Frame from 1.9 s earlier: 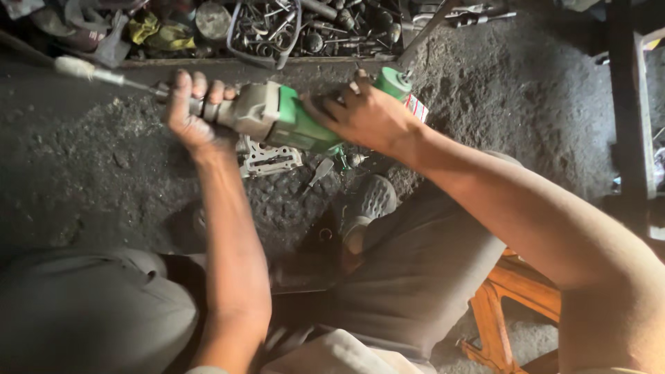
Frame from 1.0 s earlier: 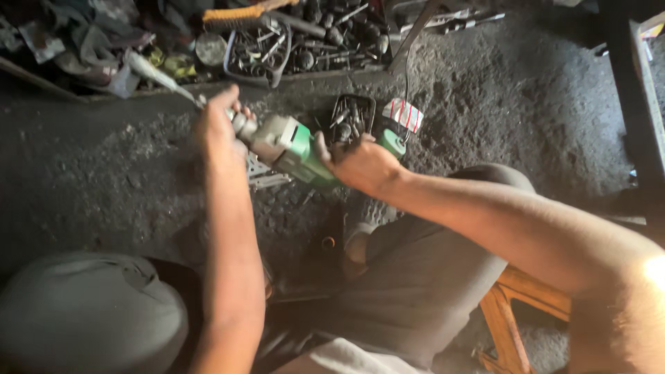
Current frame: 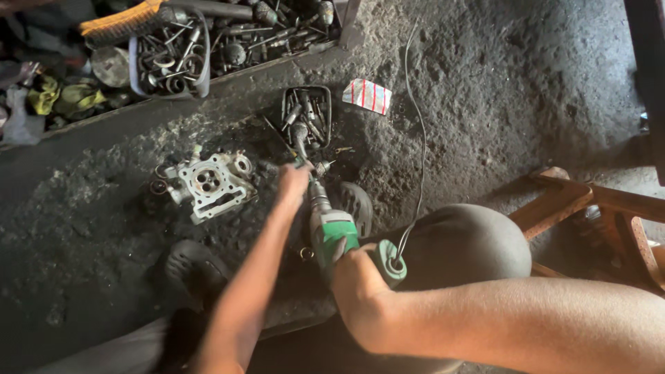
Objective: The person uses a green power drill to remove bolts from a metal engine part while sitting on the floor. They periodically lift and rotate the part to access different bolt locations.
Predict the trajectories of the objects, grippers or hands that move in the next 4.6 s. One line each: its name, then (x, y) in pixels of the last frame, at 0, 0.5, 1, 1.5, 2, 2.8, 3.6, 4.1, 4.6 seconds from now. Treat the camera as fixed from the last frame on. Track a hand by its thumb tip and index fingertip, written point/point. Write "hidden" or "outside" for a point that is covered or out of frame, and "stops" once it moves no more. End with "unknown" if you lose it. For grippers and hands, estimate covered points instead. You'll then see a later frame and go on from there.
green power drill: (337, 237) (339, 235) (341, 233) (331, 232) (317, 229) stops
left hand: (312, 163)/(309, 165) (315, 136)/(301, 112) (321, 136)/(311, 123) (303, 166)/(302, 163) (291, 172)/(303, 177) (289, 168)/(299, 165) (289, 170)/(300, 169) (289, 172)/(299, 168) (284, 183)/(292, 184)
right hand: (376, 315)/(346, 279) (376, 317)/(346, 285) (382, 314)/(352, 286) (368, 297)/(344, 274) (357, 284)/(338, 263) (364, 285)/(336, 256) (367, 284)/(339, 258) (368, 284)/(339, 255) (370, 292)/(335, 255)

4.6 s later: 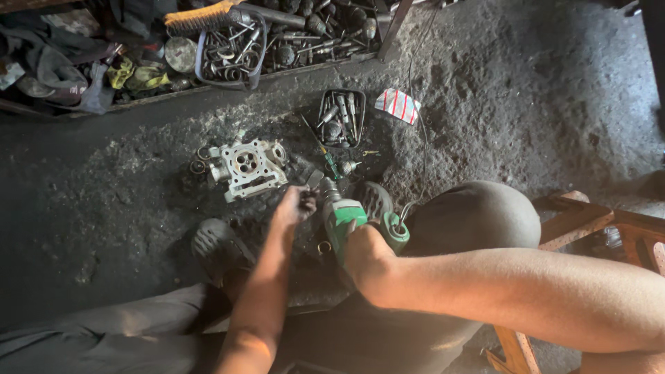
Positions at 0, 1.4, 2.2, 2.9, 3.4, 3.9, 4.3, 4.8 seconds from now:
green power drill: (346, 218) (344, 219) (345, 215) (329, 237) (332, 258) (331, 232) (324, 242) (317, 227)
metal engine cylinder head: (248, 167) (248, 167) (248, 167) (248, 167) (252, 167) (264, 174) (265, 181) (270, 179)
left hand: (310, 182)/(318, 183) (329, 170)/(334, 175) (332, 164)/(338, 173) (302, 185)/(292, 198) (219, 147)/(216, 154) (270, 150)/(242, 144) (274, 156)/(247, 140) (283, 149)/(245, 131)
right hand: (387, 283)/(355, 246) (386, 274)/(365, 252) (380, 273)/(359, 249) (375, 271)/(368, 266) (376, 266)/(321, 242) (372, 236)/(328, 210) (365, 257)/(320, 223) (362, 259)/(328, 204)

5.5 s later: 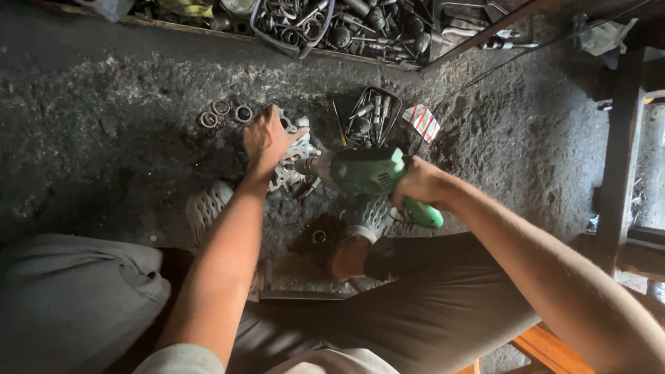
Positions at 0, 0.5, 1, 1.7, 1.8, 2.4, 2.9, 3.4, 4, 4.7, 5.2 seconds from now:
green power drill: (364, 172) (347, 198) (333, 227) (337, 208) (340, 202) (344, 209) (338, 222) (335, 203) (333, 225) (350, 235) (333, 215)
metal engine cylinder head: (289, 154) (285, 155) (286, 156) (279, 149) (279, 149) (282, 153) (281, 155) (283, 155) (281, 154) (265, 144) (277, 155)
left hand: (310, 130)/(273, 99) (308, 128)/(274, 105) (305, 130)/(272, 108) (314, 160)/(320, 168) (312, 161)/(320, 164) (302, 131)/(270, 104) (301, 128)/(268, 110) (304, 129)/(266, 106) (302, 128)/(265, 100) (272, 103)/(240, 95) (301, 117)/(266, 106)
right hand: (393, 203)/(395, 193) (386, 227)/(372, 174) (359, 254)/(338, 212) (368, 226)/(338, 216) (371, 228)/(339, 217) (384, 232)/(345, 195) (359, 255)/(329, 235) (372, 230)/(345, 174) (349, 250)/(325, 225) (386, 282)/(371, 214) (362, 253)/(354, 193)

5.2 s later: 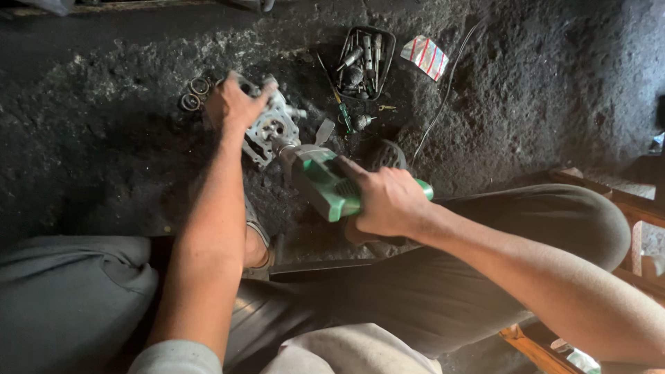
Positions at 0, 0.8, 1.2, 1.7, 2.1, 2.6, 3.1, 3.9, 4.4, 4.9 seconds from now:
green power drill: (325, 182) (348, 176) (333, 203) (330, 212) (314, 173) (343, 155) (331, 185) (334, 191) (367, 160) (364, 175)
left hand: (283, 80)/(246, 75) (283, 107)/(248, 97) (276, 102)/(244, 92) (271, 90)/(231, 88) (283, 104)/(237, 96) (284, 105)/(244, 101) (281, 98)/(248, 94) (281, 91)/(240, 75) (280, 91)/(244, 82) (281, 87)/(243, 76)
right hand: (362, 217)/(346, 154) (385, 203)/(361, 146) (361, 217)/(331, 189) (350, 241)/(323, 210) (354, 196)/(344, 175) (390, 187)/(367, 148) (372, 215)/(351, 159) (382, 213)/(348, 167) (400, 182)/(372, 135) (400, 178)/(369, 160)

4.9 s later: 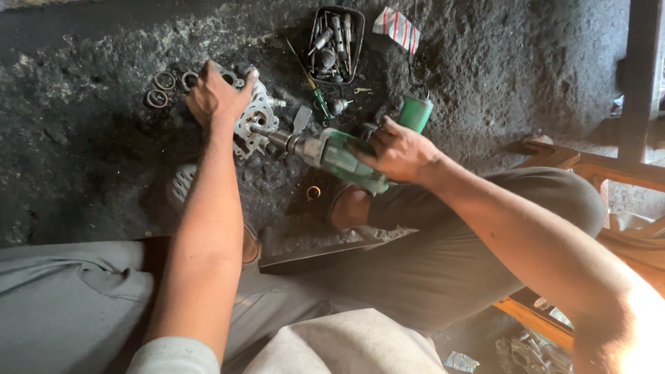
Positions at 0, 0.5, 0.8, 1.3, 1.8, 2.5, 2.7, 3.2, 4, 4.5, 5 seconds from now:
green power drill: (345, 158) (299, 173) (335, 150) (329, 136) (311, 190) (311, 130) (308, 165) (323, 192) (330, 157) (295, 184) (283, 178)
metal engine cylinder head: (250, 116) (252, 114) (240, 112) (253, 115) (256, 112) (257, 113) (255, 112) (240, 109) (218, 93) (214, 80) (212, 78)
left hand: (253, 76)/(211, 66) (253, 74)/(205, 61) (245, 67)/(201, 55) (263, 72)/(227, 69) (266, 71)/(230, 69) (266, 68)/(225, 62) (266, 68)/(227, 61) (244, 65)/(209, 63) (185, 95)/(190, 141) (173, 51)/(168, 94) (172, 42)/(165, 87)
right hand: (380, 157)/(348, 142) (337, 204)/(328, 153) (365, 195)/(350, 154) (353, 176)/(350, 154) (342, 215)/(326, 166) (354, 149)/(351, 122) (348, 197)/(344, 146) (361, 236)/(350, 172) (355, 202)/(347, 157) (330, 225)/(317, 158) (318, 220)/(300, 152)

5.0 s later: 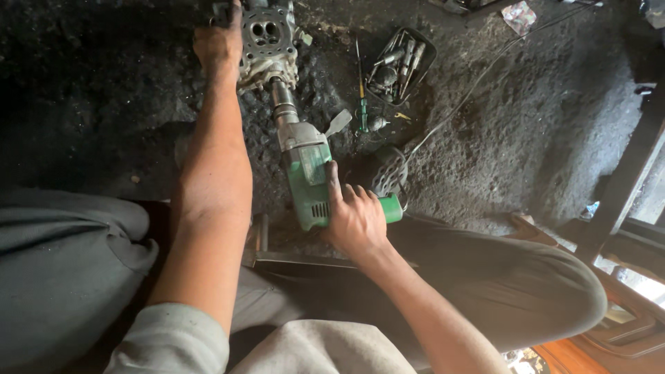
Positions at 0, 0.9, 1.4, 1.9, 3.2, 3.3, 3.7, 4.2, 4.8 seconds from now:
green power drill: (310, 177) (302, 176) (309, 178) (317, 171) (302, 184) (307, 184) (314, 173) (328, 178) (363, 207)
metal engine cylinder head: (264, 42) (260, 40) (266, 38) (272, 35) (270, 43) (271, 45) (274, 39) (297, 43) (294, 51)
left hand: outside/(209, 29) outside/(203, 16) outside outside/(224, 10) outside/(218, 33) outside/(220, 31) outside/(224, 24) outside (279, 10)/(238, 19)
right hand: (327, 229)/(338, 158) (318, 230)/(335, 162) (325, 238)/(339, 162) (341, 223)/(347, 150) (313, 237)/(329, 160) (310, 240)/(329, 165) (331, 223)/(339, 147) (333, 235)/(349, 156) (383, 254)/(393, 188)

